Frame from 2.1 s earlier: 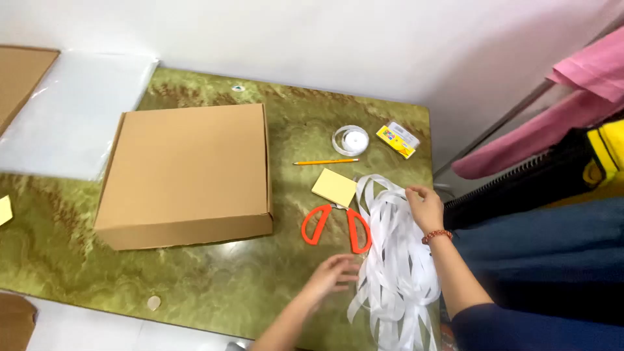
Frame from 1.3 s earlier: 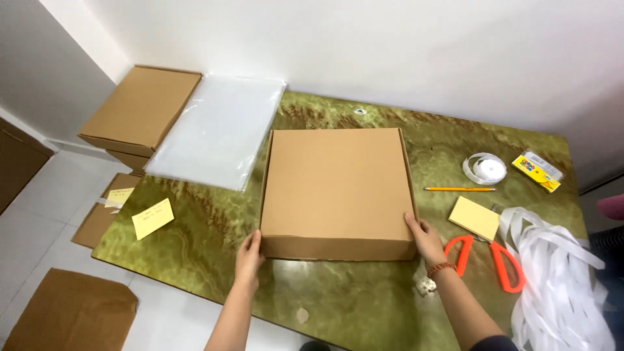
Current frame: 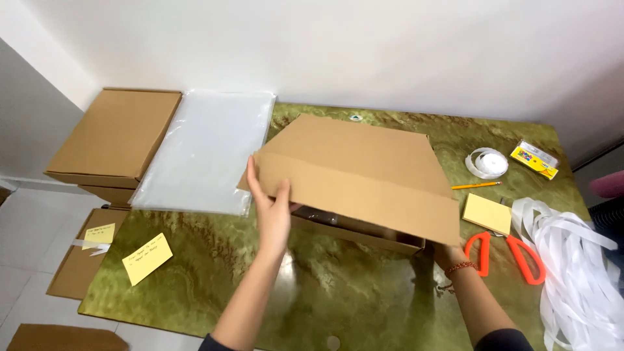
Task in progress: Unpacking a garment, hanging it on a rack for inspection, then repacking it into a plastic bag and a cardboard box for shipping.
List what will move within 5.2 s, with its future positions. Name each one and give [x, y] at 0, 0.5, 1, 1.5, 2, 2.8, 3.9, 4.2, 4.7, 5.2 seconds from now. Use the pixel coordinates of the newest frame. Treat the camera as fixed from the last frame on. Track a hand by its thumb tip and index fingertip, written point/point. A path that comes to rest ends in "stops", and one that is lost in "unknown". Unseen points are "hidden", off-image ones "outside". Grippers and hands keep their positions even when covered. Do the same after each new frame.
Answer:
brown cardboard box with hinged lid: [353, 185] [357, 161] [363, 142] [357, 141] [352, 142] stops
clear plastic zip bag: hidden [365, 177] [365, 177] [360, 177] [359, 176] [363, 165] [369, 197] [389, 218] [376, 246] [366, 314]
black and white houndstooth jacket: [327, 217] [327, 217] [327, 217] [361, 161] [363, 165] [371, 151] [372, 227] [413, 284] [421, 346] outside
left hand: [285, 180]/[245, 155] [351, 100]/[306, 70] [347, 108]/[359, 71] [313, 177]/[300, 174] [325, 197]/[330, 197] [307, 156]/[309, 162] [366, 176]/[364, 194] [385, 189]/[388, 209] [400, 247]/[405, 260] [377, 325]/[383, 330]
right hand: [434, 216]/[421, 215] [420, 221]/[421, 201] [426, 222]/[425, 203] [424, 213]/[423, 201] [426, 212]/[423, 202] [422, 210]/[426, 198] [421, 187]/[422, 191] [443, 222]/[447, 226] [484, 226]/[435, 205] [492, 311]/[460, 311]

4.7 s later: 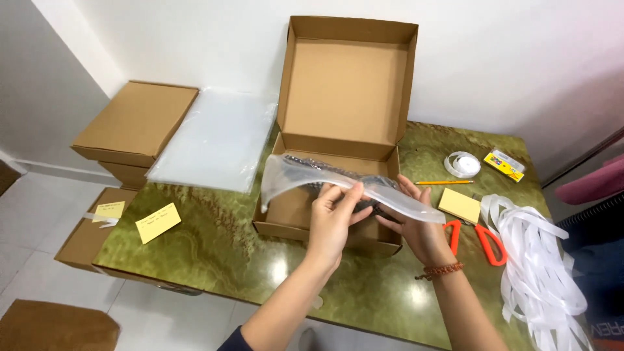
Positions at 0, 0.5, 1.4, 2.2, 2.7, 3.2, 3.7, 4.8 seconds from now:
clear plastic zip bag: [346, 192] [333, 229] [316, 235] [313, 237] [317, 238] [320, 236] [323, 238] [324, 254]
black and white houndstooth jacket: [351, 193] [332, 218] [321, 227] [313, 228] [316, 227] [322, 224] [324, 225] [318, 232]
left hand: [361, 184]/[366, 198] [343, 251]/[348, 260] [230, 269]/[234, 261] [220, 267]/[222, 266] [217, 254]/[219, 256] [208, 246]/[209, 246] [244, 279]/[251, 268] [242, 266]/[259, 240]
right hand: [431, 185]/[400, 176] [431, 244]/[409, 249] [389, 274]/[401, 259] [218, 270]/[222, 266] [248, 257]/[251, 255] [393, 296]/[401, 297] [394, 308]/[399, 303] [295, 262]/[297, 234]

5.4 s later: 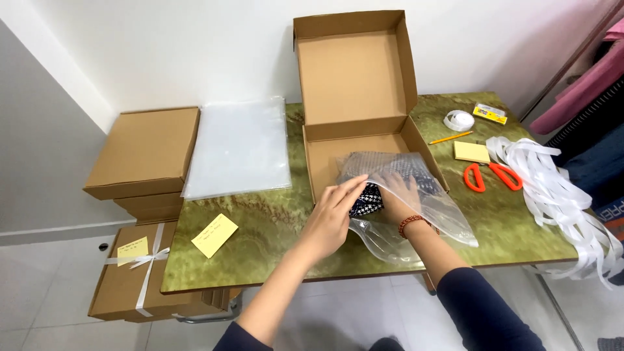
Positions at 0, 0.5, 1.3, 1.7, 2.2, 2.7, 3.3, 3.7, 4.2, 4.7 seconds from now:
clear plastic zip bag: [400, 200] [403, 185] [394, 145] [369, 162] [310, 166] [312, 163] [311, 172] [316, 162] [309, 157] [309, 157]
black and white houndstooth jacket: [382, 185] [389, 163] [372, 132] [353, 150] [357, 134] [413, 119] [459, 115] [436, 126] [424, 155] [522, 266]
left hand: [343, 211]/[366, 183] [371, 166]/[383, 139] [300, 129]/[308, 135] [275, 136]/[281, 139] [218, 144]/[230, 148] [230, 153]/[240, 158] [245, 152]/[235, 159] [266, 134]/[259, 132] [430, 155]/[429, 142] outside/[566, 258]
right hand: [376, 218]/[373, 176] [386, 174]/[378, 162] [399, 105]/[400, 107] [385, 128]/[381, 125] [385, 118]/[381, 120] [438, 108]/[434, 107] [494, 112]/[481, 113] [479, 108]/[459, 112] [454, 128]/[438, 126] [606, 268]/[536, 225]

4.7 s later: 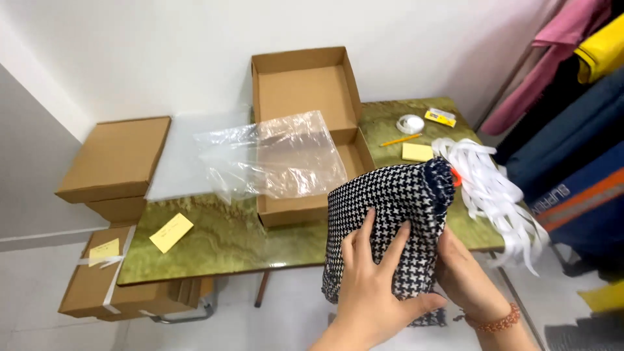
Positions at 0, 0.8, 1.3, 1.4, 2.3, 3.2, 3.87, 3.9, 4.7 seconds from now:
black and white houndstooth jacket: [385, 234] [523, 320] [608, 314] [622, 319] outside outside outside outside outside
left hand: [443, 298]/[407, 224] [494, 292]/[484, 305] [553, 259]/[554, 260] [580, 266]/[575, 259] outside outside outside outside outside
right hand: [445, 233]/[415, 204] [564, 311]/[539, 304] outside outside outside outside outside outside outside

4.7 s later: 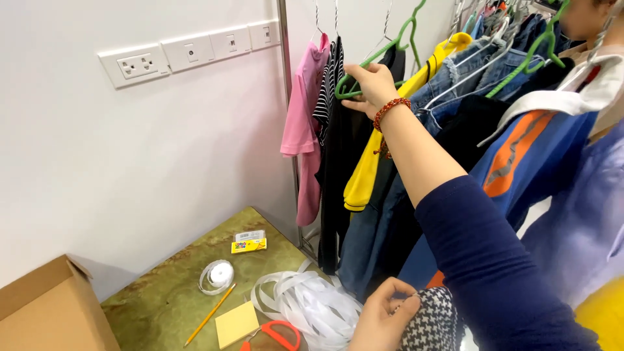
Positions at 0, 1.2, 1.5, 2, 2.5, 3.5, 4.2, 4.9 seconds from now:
black and white houndstooth jacket: [429, 322] [423, 337] [425, 322] [427, 311] outside outside outside hidden
green plastic hanger: [385, 63] [385, 59] [390, 47] [403, 44] [403, 151] outside outside outside
left hand: [418, 298]/[415, 300] [410, 301]/[407, 304] [411, 295]/[407, 300] [412, 287]/[409, 291] [444, 325]/[442, 325] outside outside outside
right hand: [344, 62]/[365, 64] [354, 66]/[361, 64] [373, 43]/[372, 46] [378, 23]/[375, 39] [404, 193]/[380, 169] outside outside outside

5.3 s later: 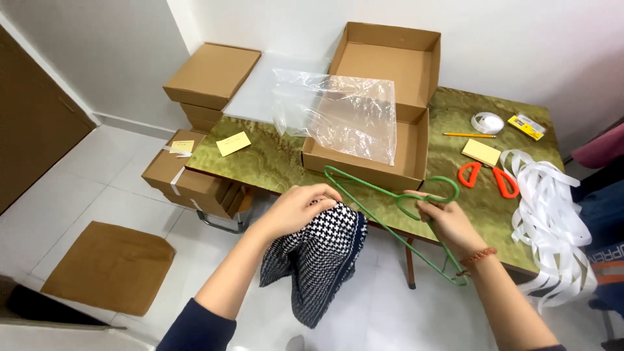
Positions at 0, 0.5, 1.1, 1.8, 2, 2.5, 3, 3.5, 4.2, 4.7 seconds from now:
black and white houndstooth jacket: [317, 255] [281, 240] [275, 260] [299, 246] [301, 251] [287, 270] [298, 248] [294, 264] [310, 264] [312, 239]
green plastic hanger: [400, 216] [439, 206] [419, 208] [370, 210] [367, 212] [353, 219] [349, 193] [350, 215] [288, 228] [294, 201]
left hand: [337, 202]/[343, 200] [288, 178]/[301, 172] [276, 182]/[289, 179] [310, 189]/[327, 176] [316, 189]/[334, 177] [340, 224]/[331, 196] [333, 203]/[326, 184] [326, 213]/[320, 205] [268, 231]/[271, 217] [280, 212]/[275, 199]
right hand: [422, 208]/[413, 197] [467, 175]/[472, 186] [439, 173]/[464, 183] [367, 179]/[372, 194] [359, 181]/[365, 196] [354, 177]/[351, 191] [391, 205]/[389, 191] [332, 248]/[332, 232] [386, 208]/[378, 196] [380, 196]/[369, 164]

